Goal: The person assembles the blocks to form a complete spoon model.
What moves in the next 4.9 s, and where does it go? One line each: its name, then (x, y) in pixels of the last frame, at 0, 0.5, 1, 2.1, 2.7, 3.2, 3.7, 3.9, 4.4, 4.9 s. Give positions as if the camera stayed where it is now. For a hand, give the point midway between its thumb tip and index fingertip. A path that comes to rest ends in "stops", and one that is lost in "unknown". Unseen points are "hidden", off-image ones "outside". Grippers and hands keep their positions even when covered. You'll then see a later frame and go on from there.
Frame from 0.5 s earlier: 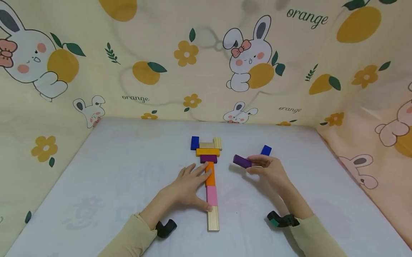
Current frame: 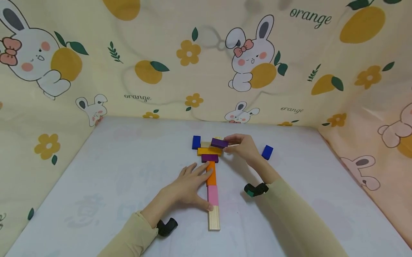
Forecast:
purple wooden block: (220, 143) (210, 137) stops
right hand: (228, 144) (218, 138) (216, 138) (220, 137) (268, 142) (271, 150) (272, 151) stops

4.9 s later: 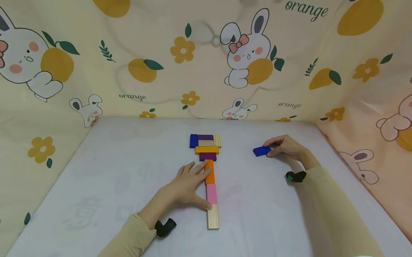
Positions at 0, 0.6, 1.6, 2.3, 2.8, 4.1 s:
blue wooden block: (262, 151) (237, 136) (209, 130) (206, 132) stops
right hand: (269, 150) (245, 138) (216, 130) (215, 130) (214, 131) (225, 142)

